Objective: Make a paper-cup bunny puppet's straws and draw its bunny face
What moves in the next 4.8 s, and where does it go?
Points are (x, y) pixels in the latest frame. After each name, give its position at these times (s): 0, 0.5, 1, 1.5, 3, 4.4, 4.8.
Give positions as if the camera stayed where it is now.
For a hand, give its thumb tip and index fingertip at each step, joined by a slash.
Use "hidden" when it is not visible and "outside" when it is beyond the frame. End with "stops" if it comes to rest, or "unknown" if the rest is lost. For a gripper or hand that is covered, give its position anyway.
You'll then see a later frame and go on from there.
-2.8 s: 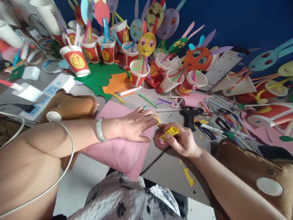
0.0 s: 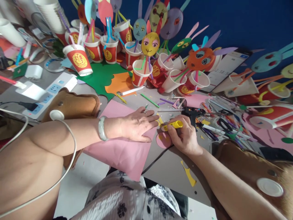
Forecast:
yellow glue stick: (173, 126) (175, 124) (172, 125) (175, 126) (171, 124) (176, 123) (178, 122)
right hand: (167, 126)/(168, 127) (170, 124)/(170, 123) (167, 126)/(168, 126) (170, 124)/(171, 123) (167, 124)/(168, 124) (170, 121)/(171, 121) (173, 121)/(174, 120)

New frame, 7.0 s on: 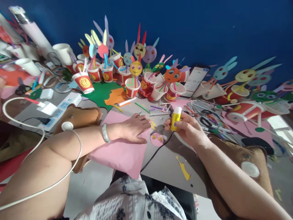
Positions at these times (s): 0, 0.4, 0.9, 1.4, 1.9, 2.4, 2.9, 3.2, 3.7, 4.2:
yellow glue stick: (175, 119) (173, 116) (176, 113) (172, 117) (164, 123) (171, 114) (162, 117) stops
left hand: (146, 141)/(149, 130) (145, 142)/(149, 128) (146, 143)/(151, 129) (148, 144)/(153, 130) (147, 142)/(152, 130) (147, 143)/(151, 131) (148, 142)/(153, 131) (148, 143)/(152, 130) (154, 125)/(152, 125) (153, 123)/(151, 125)
right hand: (173, 121)/(171, 119) (170, 118)/(174, 116) (172, 116)/(177, 117) (169, 123)/(169, 121) (166, 125)/(164, 122) (169, 116)/(172, 109) (161, 122)/(161, 123) (164, 121)/(161, 122) (158, 123)/(158, 123) (158, 124)/(157, 125)

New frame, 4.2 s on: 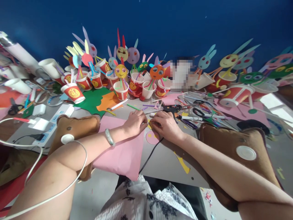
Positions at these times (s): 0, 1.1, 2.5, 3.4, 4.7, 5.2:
pink paper circle bunny face: (152, 137) (152, 137) (154, 133) stops
yellow paper bunny ear: (150, 124) (151, 120) (157, 117) (155, 118) (153, 121) (153, 121)
left hand: (147, 122)/(145, 124) (148, 127)/(147, 125) (152, 134)/(151, 128) (154, 129)/(150, 132) (152, 131)/(149, 134) (154, 129)/(148, 133)
right hand: (151, 122)/(151, 124) (155, 119)/(155, 122) (156, 118)/(158, 120) (153, 123)/(156, 125) (152, 126)/(155, 123) (151, 125)/(152, 120)

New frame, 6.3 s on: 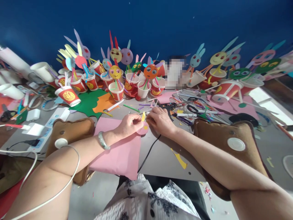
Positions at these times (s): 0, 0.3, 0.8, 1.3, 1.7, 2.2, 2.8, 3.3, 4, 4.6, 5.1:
yellow paper bunny ear: (143, 117) (144, 117) (142, 116) (143, 116) (143, 117) (143, 118) (142, 117) (143, 119) (141, 132) (142, 138) (142, 139)
yellow paper bunny ear: (148, 121) (148, 121) (148, 121) (150, 119) (151, 120) (150, 121) (150, 122) (151, 119) (152, 130) (153, 135) (154, 136)
left hand: (143, 123)/(140, 126) (143, 124)/(140, 126) (143, 123)/(139, 124) (146, 123)/(139, 125) (148, 124)/(139, 127) (148, 125)/(140, 127) (147, 124)/(140, 127) (152, 127)/(142, 126) (143, 124)/(145, 124) (141, 126)/(146, 127) (140, 125)/(145, 127)
right hand: (148, 119)/(147, 119) (149, 117)/(148, 119) (152, 115)/(151, 117) (150, 117)/(153, 115) (151, 116)/(154, 114) (148, 117)/(153, 114) (148, 118)/(153, 114) (148, 122)/(151, 115) (149, 129)/(150, 119) (150, 128)/(151, 124) (155, 131)/(153, 135)

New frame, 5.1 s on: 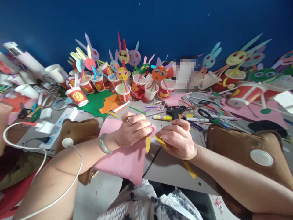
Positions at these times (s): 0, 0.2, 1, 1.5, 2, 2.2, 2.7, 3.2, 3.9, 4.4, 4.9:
yellow paper bunny ear: (148, 144) (148, 144) (143, 117) (143, 116) (147, 120) (148, 120) (148, 119) (147, 121) (147, 123) (147, 122) (146, 120)
yellow paper bunny ear: (161, 141) (160, 142) (153, 117) (152, 116) (156, 122) (158, 120) (157, 122) (157, 123) (157, 126) (157, 126) (157, 120)
left hand: (147, 129)/(151, 131) (147, 130)/(149, 131) (155, 126)/(144, 126) (155, 126)/(147, 123) (159, 131)/(148, 127) (156, 129)/(148, 128) (151, 125)/(147, 129) (150, 126)/(146, 131) (151, 129)/(146, 131) (150, 128)/(146, 130) (150, 125)/(147, 128)
right hand: (162, 137)/(160, 141) (159, 137)/(158, 142) (160, 125)/(168, 112) (164, 115)/(162, 117) (153, 125)/(156, 112) (154, 124)/(157, 112) (153, 125)/(156, 114) (153, 126)/(156, 115) (158, 118)/(156, 125) (159, 116)/(159, 124) (154, 124)/(157, 130)

